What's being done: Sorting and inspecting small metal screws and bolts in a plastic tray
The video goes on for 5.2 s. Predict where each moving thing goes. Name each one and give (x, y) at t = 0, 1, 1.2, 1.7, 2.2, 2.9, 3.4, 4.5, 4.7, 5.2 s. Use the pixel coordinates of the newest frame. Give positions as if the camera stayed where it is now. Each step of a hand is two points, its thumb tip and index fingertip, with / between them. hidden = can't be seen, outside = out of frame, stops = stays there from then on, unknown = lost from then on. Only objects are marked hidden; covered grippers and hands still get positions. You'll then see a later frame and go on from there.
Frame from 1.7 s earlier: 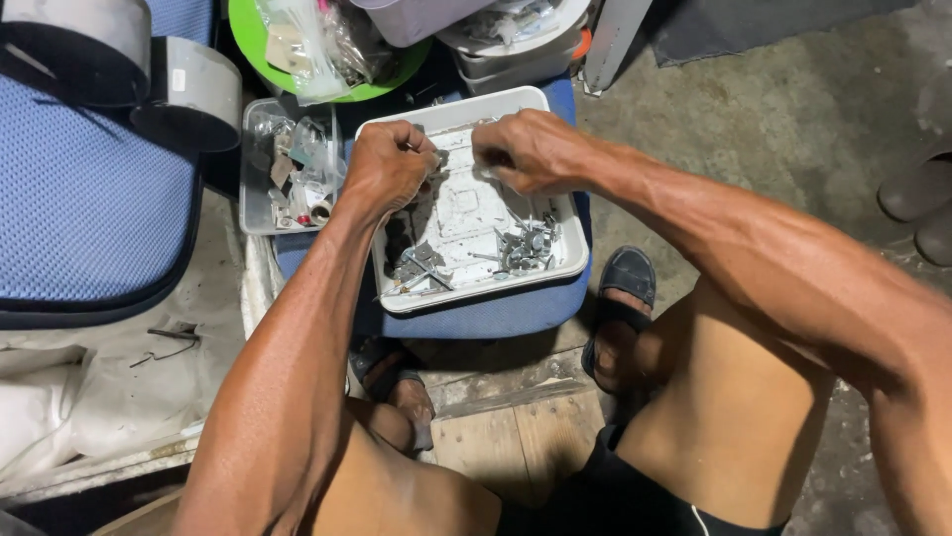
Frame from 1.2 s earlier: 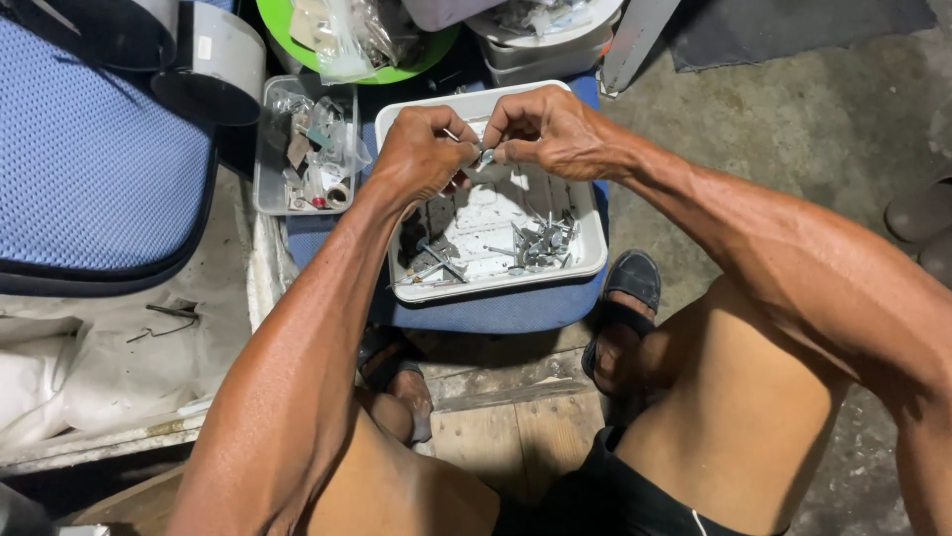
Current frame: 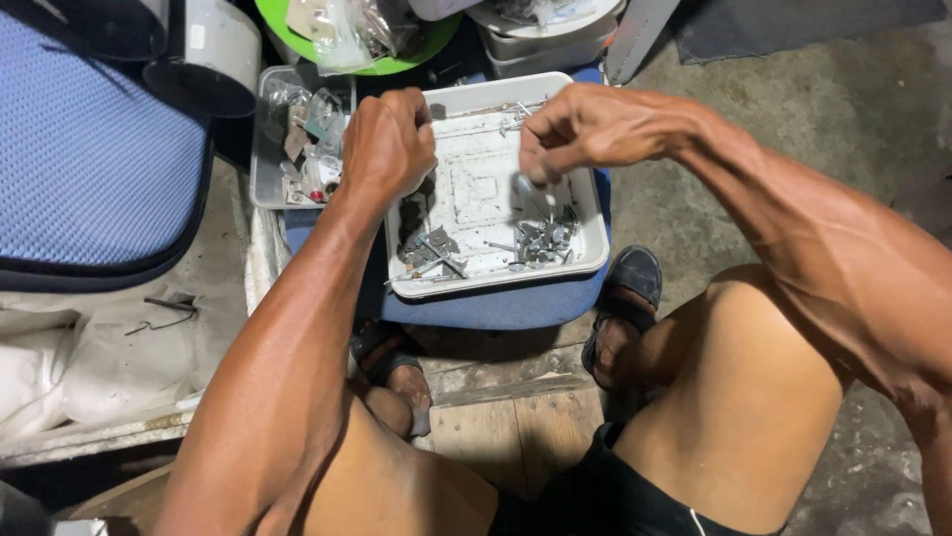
silver roofing nail: hidden (506, 125) (510, 118) (513, 130) (501, 151) (514, 199) stops
silver roofing nail: hidden hidden hidden hidden hidden hidden (541, 124) (520, 146) (558, 179) hidden
small dark gray washer: hidden (463, 146) (468, 140) (489, 134) (495, 153) hidden hidden hidden hidden hidden
left hand: (411, 130)/(423, 131) (447, 148)/(456, 153) (454, 147)/(456, 143) (474, 146)/(476, 137) (493, 154)/(493, 155) (420, 184)/(415, 170) (401, 148)/(413, 155) (437, 128)/(448, 134) (421, 172)/(418, 173) (391, 178)/(419, 178)
right hand: (538, 176)/(538, 187) (507, 130)/(508, 130) (517, 117)/(505, 123) (523, 128)/(504, 133) (500, 154)/(519, 149) (566, 141)/(536, 136) (543, 126)/(528, 117) (530, 151)/(531, 148) (557, 184)/(551, 181) (555, 143)/(546, 138)

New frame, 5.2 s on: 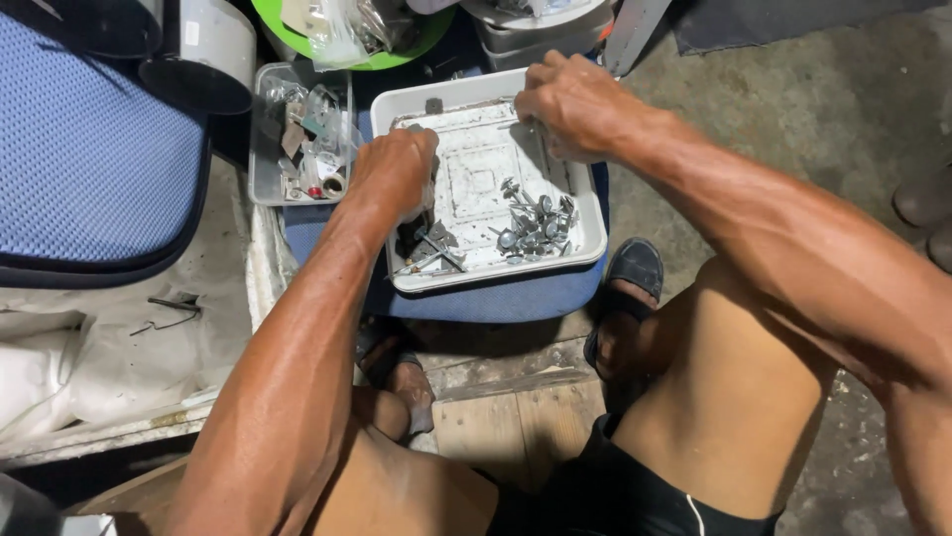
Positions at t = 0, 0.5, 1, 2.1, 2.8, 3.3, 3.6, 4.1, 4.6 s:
silver roofing nail: hidden (490, 133) (489, 140) (532, 176) hidden hidden hidden hidden hidden
small dark gray washer: hidden (436, 143) (466, 135) hidden hidden hidden hidden hidden hidden
small dark gray washer: hidden hidden hidden hidden (465, 124) (464, 107) (468, 114) (474, 123) (477, 107)
left hand: (391, 172)/(419, 171) (430, 150)/(436, 144) (466, 139)/(460, 137) (405, 116)/(414, 120) (447, 130)/(460, 139) (461, 116)/(455, 108) (464, 121)/(460, 113) (465, 132)/(467, 126) (472, 100)/(474, 98)
right hand: (554, 134)/(544, 129) (513, 133)/(495, 132) (505, 138)/(497, 141) (532, 177)/(549, 178) (535, 116)/(562, 125) (518, 113)/(507, 120) (508, 119)/(498, 125) (512, 111)/(505, 121) (492, 103)/(496, 111)

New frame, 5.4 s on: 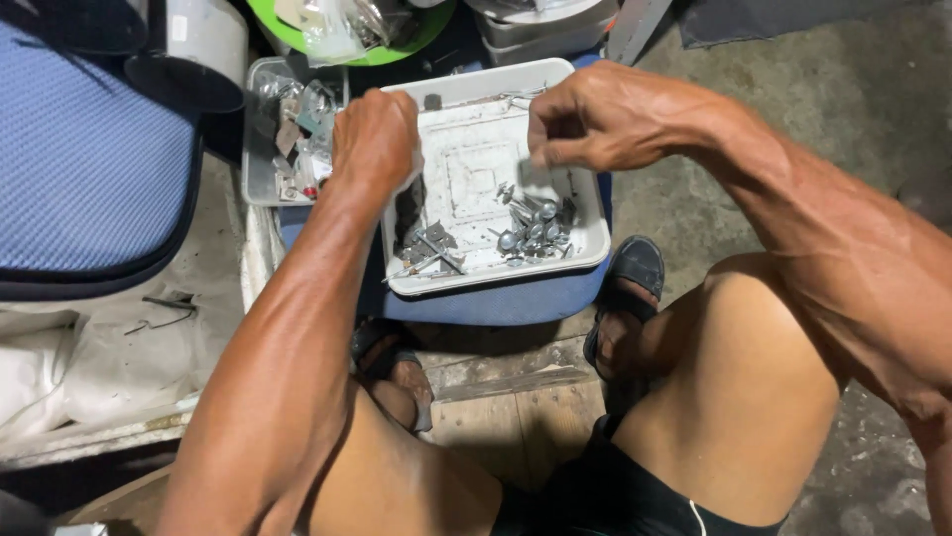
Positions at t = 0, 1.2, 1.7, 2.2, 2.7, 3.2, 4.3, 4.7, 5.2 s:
silver roofing nail: hidden hidden hidden (514, 146) (511, 155) (495, 143) hidden hidden hidden
small dark gray washer: (433, 101) (433, 101) (433, 101) (433, 101) (433, 101) (433, 101) (433, 101) (442, 102) (454, 103)
left hand: (370, 133)/(400, 147) (390, 159)/(408, 145) (426, 157)/(437, 165) (465, 135)/(461, 140) (476, 138)/(469, 145) (468, 129)/(470, 133) (431, 117)/(410, 127) (441, 92)/(430, 96) (450, 104)/(452, 109)
right hand: (535, 163)/(549, 168) (541, 141)/(533, 144) (554, 166)/(546, 163) (520, 146)/(508, 148) (515, 155)/(502, 154) (506, 143)/(498, 139) (578, 98)/(565, 95) (541, 106)/(553, 106) (527, 106)/(530, 107)

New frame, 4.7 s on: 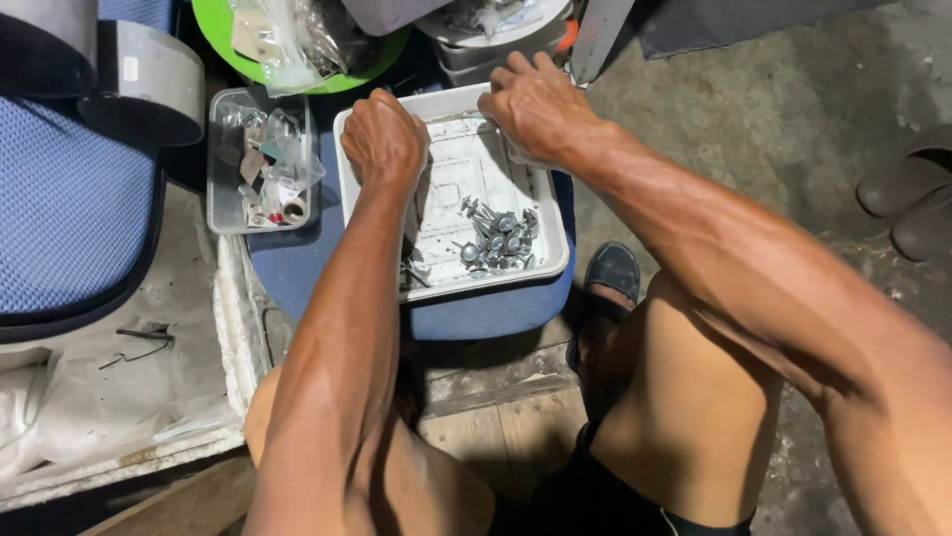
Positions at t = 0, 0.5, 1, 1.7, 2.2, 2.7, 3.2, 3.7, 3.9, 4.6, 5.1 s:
silver roofing nail: hidden (462, 119) (427, 140) (448, 153) (459, 160) (459, 160) hidden hidden hidden hidden hidden
small dark gray washer: (402, 125) (413, 126) (414, 131) (440, 145) (455, 154) (455, 154) hidden hidden hidden hidden hidden
small dark gray washer: hidden hidden hidden hidden hidden hidden (408, 155) (414, 129) (415, 118) (424, 135) hidden
left hand: (404, 115)/(395, 119) (408, 128)/(410, 133) (407, 137)/(404, 136) (392, 133)/(402, 142) (337, 182)/(366, 198) (400, 167)/(389, 175) (393, 165)/(395, 161) (396, 137)/(409, 135) (399, 125)/(409, 126) (422, 133)/(426, 138) (376, 189)/(382, 201)
right hand: (501, 124)/(512, 124) (481, 127)/(484, 128) (439, 142)/(435, 144) (483, 141)/(491, 152) (518, 125)/(531, 135) (492, 119)/(489, 120) (446, 161)/(449, 167) (442, 154)/(442, 165) (434, 144)/(444, 155) (427, 146)/(428, 142) (466, 161)/(452, 139)

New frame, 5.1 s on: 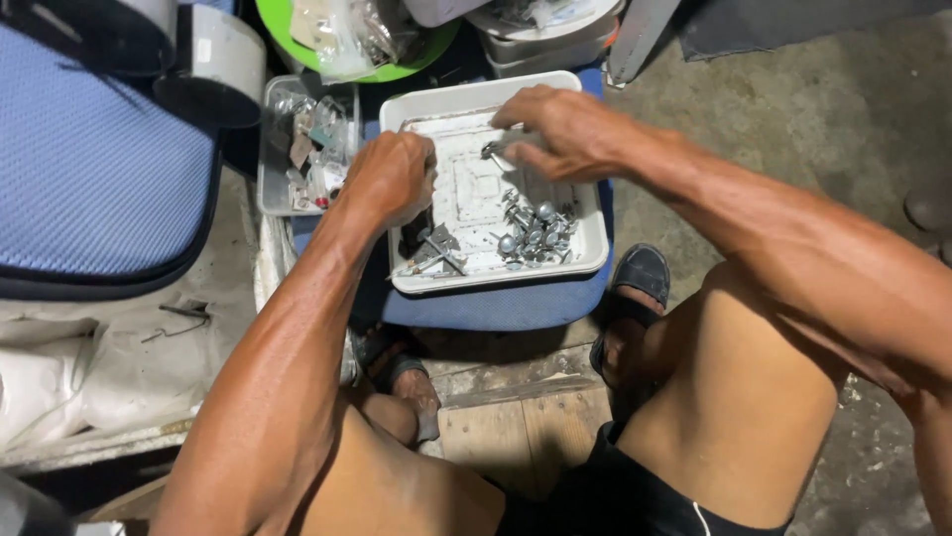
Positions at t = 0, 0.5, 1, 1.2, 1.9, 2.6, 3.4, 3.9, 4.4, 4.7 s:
silver roofing nail: hidden hidden (550, 161) (556, 136) (523, 147) (534, 144) hidden hidden hidden hidden
silver roofing nail: hidden hidden hidden hidden hidden hidden hidden (497, 130) (508, 139) (531, 125)
left hand: (417, 177)/(422, 189) (461, 204)/(469, 181) (525, 194)/(533, 192) (547, 175)/(530, 164) (490, 173)/(492, 168) (525, 165)/(513, 168) (483, 202)/(474, 205) (480, 159)/(487, 175) (495, 160)/(496, 164) (510, 142)/(513, 140)
right hand: (509, 152)/(495, 130) (545, 213)/(531, 192) (562, 164)/(554, 153) (568, 136)/(560, 120) (532, 153)/(523, 138) (546, 147)/(552, 148) (508, 197)/(511, 193) (499, 112)/(508, 110) (512, 133)/(514, 130) (538, 123)/(531, 112)

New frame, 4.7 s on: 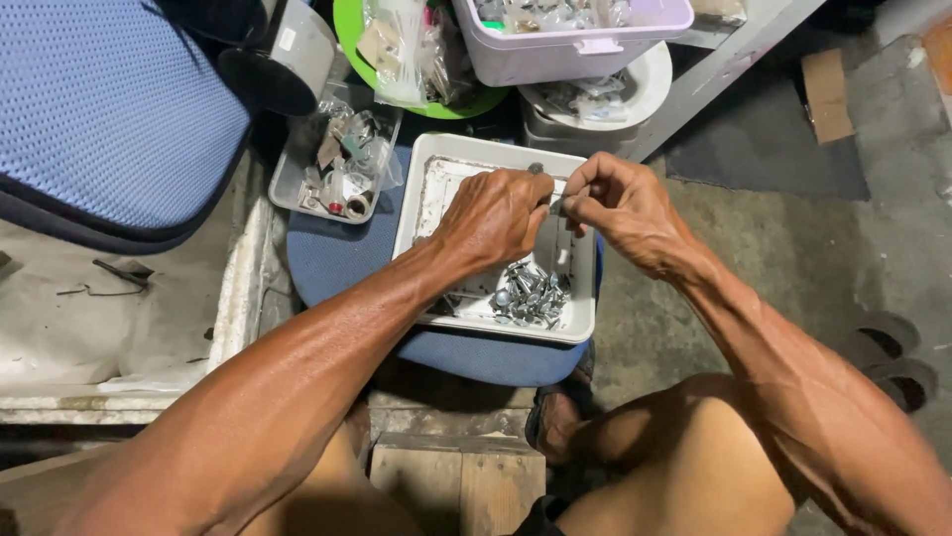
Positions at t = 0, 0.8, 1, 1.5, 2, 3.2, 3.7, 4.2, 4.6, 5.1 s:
silver roofing nail: hidden hidden hidden hidden (565, 222) (552, 200) stops
silver roofing nail: hidden hidden hidden hidden hidden hidden hidden (564, 293) (564, 237) (563, 270)
left hand: (535, 214)/(537, 212) (519, 179)/(507, 174) (524, 183)/(519, 168) (539, 237)/(536, 240) (541, 231)/(539, 229) (553, 204)/(544, 195) (537, 172)/(521, 146) (530, 219)/(535, 219) (555, 247)/(551, 242) (552, 274)/(540, 270)
right hand: (568, 206)/(563, 195) (585, 207)/(580, 200) (577, 206)/(574, 190) (562, 270)/(559, 264) (579, 226)/(569, 206) (555, 200)/(557, 197) (585, 205)/(589, 189) (577, 280)/(583, 282) (589, 228)/(590, 234) (567, 265)/(593, 286)

